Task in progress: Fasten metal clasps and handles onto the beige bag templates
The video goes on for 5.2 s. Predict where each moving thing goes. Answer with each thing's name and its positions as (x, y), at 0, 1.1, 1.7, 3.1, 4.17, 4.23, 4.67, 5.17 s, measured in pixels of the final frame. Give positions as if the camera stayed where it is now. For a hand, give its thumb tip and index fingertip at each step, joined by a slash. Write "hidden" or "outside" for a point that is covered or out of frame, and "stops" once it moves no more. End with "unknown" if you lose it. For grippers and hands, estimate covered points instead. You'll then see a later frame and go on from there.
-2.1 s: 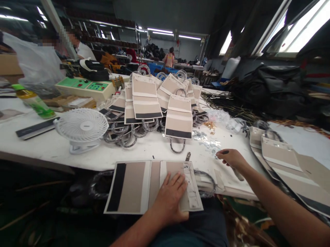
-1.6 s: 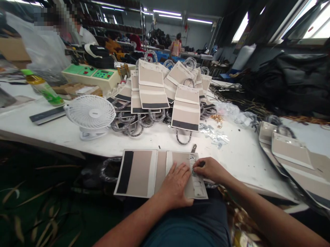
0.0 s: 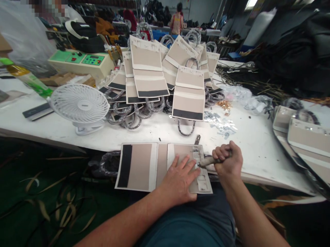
beige and burgundy bag panel with handles: (162, 167) (161, 170) (161, 170) (197, 220) (190, 181) (190, 180) (187, 171) (182, 165)
tape-wrapped hand tool: (212, 161) (196, 161) (202, 164) (273, 203) (229, 181) (227, 182) (223, 178) (219, 178)
left hand: (198, 196)/(201, 170) (196, 198)/(198, 172) (197, 200)/(200, 172) (161, 199)/(155, 133) (164, 147)/(174, 138) (167, 148)/(175, 140) (166, 143)/(172, 139) (164, 139)/(170, 138)
right hand: (229, 141)/(229, 152) (196, 141)/(203, 156) (202, 146)/(206, 161) (289, 142)/(252, 170) (225, 145)/(216, 155) (222, 146)/(216, 157) (216, 146)/(214, 159) (209, 145)/(210, 159)

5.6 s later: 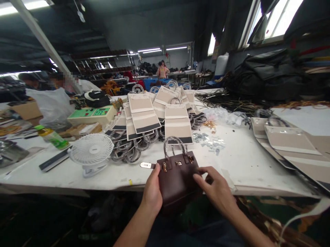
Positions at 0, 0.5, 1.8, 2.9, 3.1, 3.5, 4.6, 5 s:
beige and burgundy bag panel with handles: (180, 185) (202, 190) (272, 215) (231, 202) (232, 200) (233, 202) (232, 205) (231, 209)
tape-wrapped hand tool: (215, 187) (217, 172) (234, 164) hidden hidden hidden (203, 183) (191, 178)
left hand: (161, 162)/(166, 160) (197, 190)/(189, 158) (232, 224)/(234, 202) (193, 194)/(194, 189) (194, 190)/(194, 190) (187, 219)/(182, 207) (193, 205)/(194, 189) (190, 203)/(195, 189)
right hand: (194, 174)/(195, 170) (201, 169)/(193, 154) (229, 173)/(228, 168) (202, 191)/(195, 181) (200, 191)/(195, 181) (200, 191)/(195, 181) (215, 164)/(217, 178) (182, 169)/(190, 183)

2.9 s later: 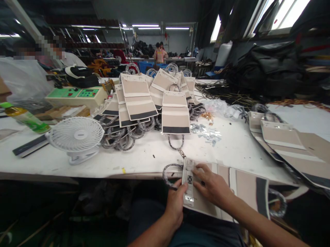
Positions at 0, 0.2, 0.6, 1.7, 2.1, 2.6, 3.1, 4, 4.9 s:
beige and burgundy bag panel with handles: (227, 192) (228, 191) (228, 192) (227, 195) (226, 199) (225, 196) (226, 195) (225, 191) (224, 190)
tape-wrapped hand tool: hidden hidden hidden (201, 174) (191, 169) (187, 170) (194, 174) hidden (220, 177)
left hand: (190, 184)/(189, 180) (191, 181)/(190, 180) (183, 208)/(177, 197) (188, 195)/(190, 179) (185, 193)/(191, 179) (187, 193)/(191, 180) (186, 193)/(190, 180) (188, 176)/(191, 162) (187, 173)/(190, 161)
right hand: (198, 181)/(191, 171) (196, 181)/(191, 172) (196, 182)/(191, 172) (215, 156)/(216, 170) (181, 160)/(189, 174) (177, 164)/(188, 176) (196, 160)/(198, 175) (195, 162)/(192, 162) (194, 167)/(192, 167)

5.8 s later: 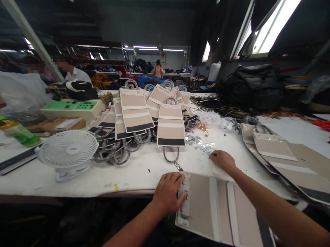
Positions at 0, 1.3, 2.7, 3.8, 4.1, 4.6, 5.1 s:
beige and burgundy bag panel with handles: (223, 209) (222, 216) (225, 220) (225, 216) (225, 215) (223, 216) (218, 216)
tape-wrapped hand tool: hidden hidden hidden (222, 180) (222, 180) (199, 173) (197, 173)
small silver metal plate: (210, 156) (184, 177) (187, 179) stops
left hand: (186, 195)/(187, 176) (186, 197)/(185, 180) (187, 181)/(188, 178) stops
right hand: (211, 156)/(211, 157) (188, 178)/(184, 180) (191, 182)/(189, 181) (193, 180)/(191, 180) (193, 180)/(192, 182) (209, 153)/(204, 160) (212, 157)/(206, 164)

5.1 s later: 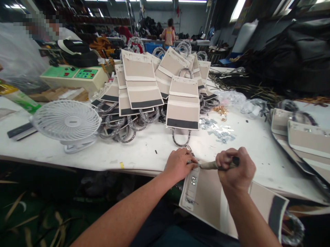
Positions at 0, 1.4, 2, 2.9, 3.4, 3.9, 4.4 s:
beige and burgundy bag panel with handles: (231, 209) (229, 201) (229, 197) (235, 201) (236, 200) (236, 202) (235, 203)
tape-wrapped hand tool: (216, 165) (201, 160) (207, 162) (204, 161) (200, 158) (198, 159) (202, 164)
left hand: (197, 166)/(197, 164) (194, 159)/(193, 159) (199, 163)/(192, 164) (198, 162)/(193, 161) (196, 162)/(192, 161) unknown
right hand: (241, 149)/(231, 157) (202, 153)/(198, 165) (208, 152)/(205, 164) (208, 139)/(212, 156) (200, 137)/(204, 153) (193, 143)/(198, 159) (209, 141)/(215, 158)

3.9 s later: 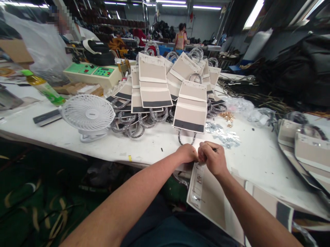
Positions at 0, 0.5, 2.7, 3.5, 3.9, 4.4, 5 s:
beige and burgundy bag panel with handles: (234, 206) (233, 208) outside stops
beige and burgundy bag panel with handles: (191, 106) (191, 106) (193, 104) (178, 181) (170, 224) (176, 232) (165, 193)
right hand: (199, 143)/(203, 158) (215, 142)/(218, 158) (295, 142)/(289, 145) (207, 164)/(193, 154) (197, 244)/(182, 199) (220, 240)/(200, 217) (210, 203)/(196, 206)

